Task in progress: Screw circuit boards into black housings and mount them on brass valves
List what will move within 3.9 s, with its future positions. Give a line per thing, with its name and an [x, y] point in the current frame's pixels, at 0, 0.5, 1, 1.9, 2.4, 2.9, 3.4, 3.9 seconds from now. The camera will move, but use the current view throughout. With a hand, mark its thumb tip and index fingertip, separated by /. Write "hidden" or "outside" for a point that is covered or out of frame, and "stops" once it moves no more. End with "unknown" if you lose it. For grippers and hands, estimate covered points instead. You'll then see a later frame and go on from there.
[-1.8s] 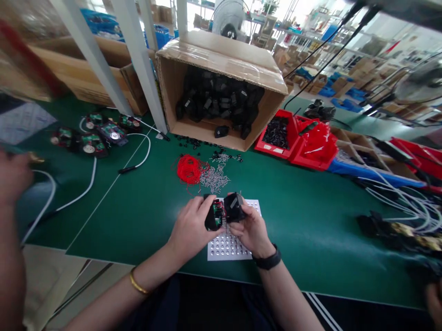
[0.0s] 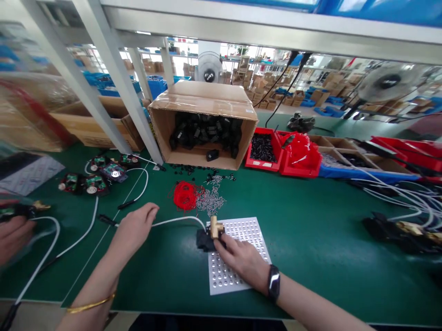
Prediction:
black tweezers: hidden [225, 194] hidden hidden hidden [240, 232] [253, 246] [243, 246]
left hand: [160, 210]/[161, 212] [220, 198]/[216, 200] [204, 192]/[201, 195] [141, 236]/[151, 231] outside [198, 237]/[199, 241] [202, 227]/[201, 231] [200, 229]/[202, 231]
right hand: [230, 252]/[214, 245] [225, 201]/[224, 203] unknown

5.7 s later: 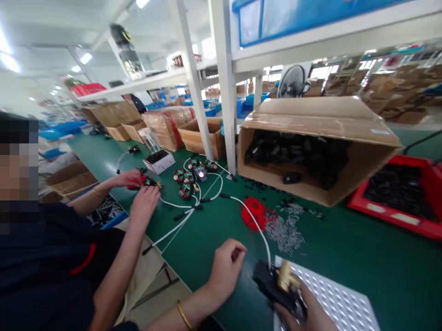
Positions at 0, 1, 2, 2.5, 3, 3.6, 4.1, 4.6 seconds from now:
black housing with circuit board, brass valve and white cable: [280, 287] [275, 283] hidden hidden hidden hidden outside outside
black plastic cover: [283, 298] [276, 295] hidden hidden hidden hidden outside outside
black tweezers: hidden hidden hidden hidden [296, 261] [162, 207] [216, 210] [293, 268]
black housing with circuit board, brass valve and white cable: [186, 191] [186, 191] [186, 191] [185, 187] [232, 240] [167, 282] [199, 243] [257, 261]
left hand: [243, 254]/[247, 255] [255, 269]/[245, 254] [217, 208]/[208, 198] [193, 190]/[182, 184] [231, 258]/[228, 229] [142, 300]/[175, 265] [192, 262]/[201, 233] [252, 268]/[251, 244]
right hand: [284, 293]/[286, 271] [279, 304]/[283, 272] unknown

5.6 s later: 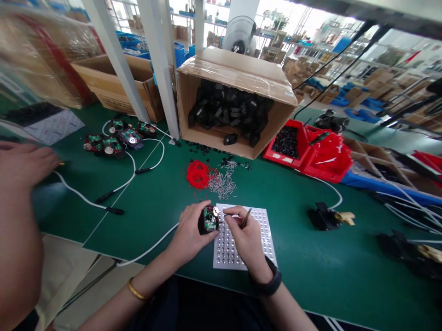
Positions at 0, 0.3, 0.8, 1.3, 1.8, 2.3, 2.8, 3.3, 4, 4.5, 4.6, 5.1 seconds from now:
black tweezers: [246, 218] [224, 223] [218, 235] [243, 214] [245, 215] [247, 215] [248, 216] [242, 213] [240, 212] stops
black housing with circuit board, brass valve and white cable: [209, 220] [208, 222] [207, 224] [204, 218] [215, 236] [216, 232] [200, 212] [209, 210] stops
left hand: [215, 231]/[211, 203] [214, 232]/[209, 205] [217, 235]/[215, 213] [208, 232]/[203, 207] [218, 255]/[226, 222] [218, 252]/[225, 224] [203, 230]/[202, 203] [213, 225]/[204, 198] [215, 225]/[204, 197] [214, 225]/[205, 197] [214, 225]/[204, 196] [214, 219]/[202, 196]
right hand: [227, 216]/[224, 214] [218, 221]/[212, 220] [221, 224]/[207, 224] [244, 209]/[232, 211] [232, 208]/[232, 211] [232, 208]/[231, 213] [232, 210]/[235, 212] [236, 211]/[238, 213] [230, 208]/[231, 211] [228, 209]/[230, 211] [228, 209]/[230, 211] [225, 205]/[227, 208]

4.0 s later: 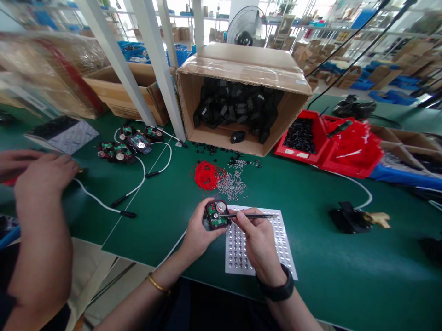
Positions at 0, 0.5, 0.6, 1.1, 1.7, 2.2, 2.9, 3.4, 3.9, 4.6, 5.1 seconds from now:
black tweezers: [250, 216] [249, 217] [249, 217] [248, 213] [240, 123] [305, 190] [278, 195] [255, 214] [258, 215] [261, 217] hidden
black housing with circuit board, brass valve and white cable: [217, 215] [217, 215] [216, 215] [216, 213] [214, 206] [217, 210] [228, 217] [237, 223] [227, 217] [235, 217] [244, 216]
black plastic cover: [238, 137] [238, 137] [238, 137] [238, 137] [235, 134] [283, 187] [273, 210] [248, 222] [246, 219] [244, 215] [245, 224]
left hand: [224, 229]/[212, 200] [224, 229]/[213, 199] [224, 229]/[212, 199] [224, 223]/[209, 199] [214, 215]/[214, 205] [222, 217]/[207, 193] [234, 227]/[224, 201] [243, 241]/[241, 203] [233, 233]/[228, 200] [214, 207]/[213, 191] [197, 171]/[198, 174]
right hand: [239, 212]/[241, 214] [237, 213]/[240, 214] [237, 213]/[240, 214] [234, 209]/[237, 211] [235, 126]/[239, 127] [285, 189]/[296, 182] [281, 200]/[264, 195] [250, 224]/[244, 207] unknown

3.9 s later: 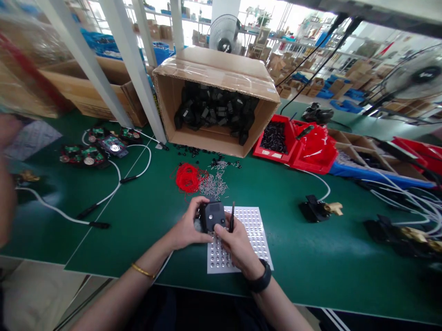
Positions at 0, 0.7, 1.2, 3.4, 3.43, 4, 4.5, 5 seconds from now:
black tweezers: [235, 214] [239, 215] hidden [259, 201] [262, 196] [255, 199] [249, 202] [257, 225]
black housing with circuit board, brass valve and white cable: [207, 219] [214, 218] [225, 216] [233, 213] stops
black plastic cover: [225, 219] [224, 215] [226, 224] [234, 220] stops
left hand: [212, 233]/[208, 201] [193, 210]/[193, 194] [176, 174]/[178, 178] unknown

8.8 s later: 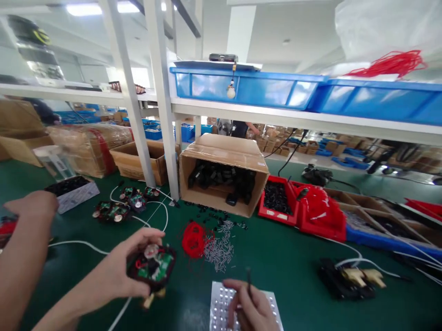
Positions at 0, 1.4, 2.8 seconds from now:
black housing with circuit board, brass valve and white cable: [152, 267] outside [197, 293]
left hand: [150, 284]/[158, 235] outside/[218, 296] [203, 319]/[196, 272]

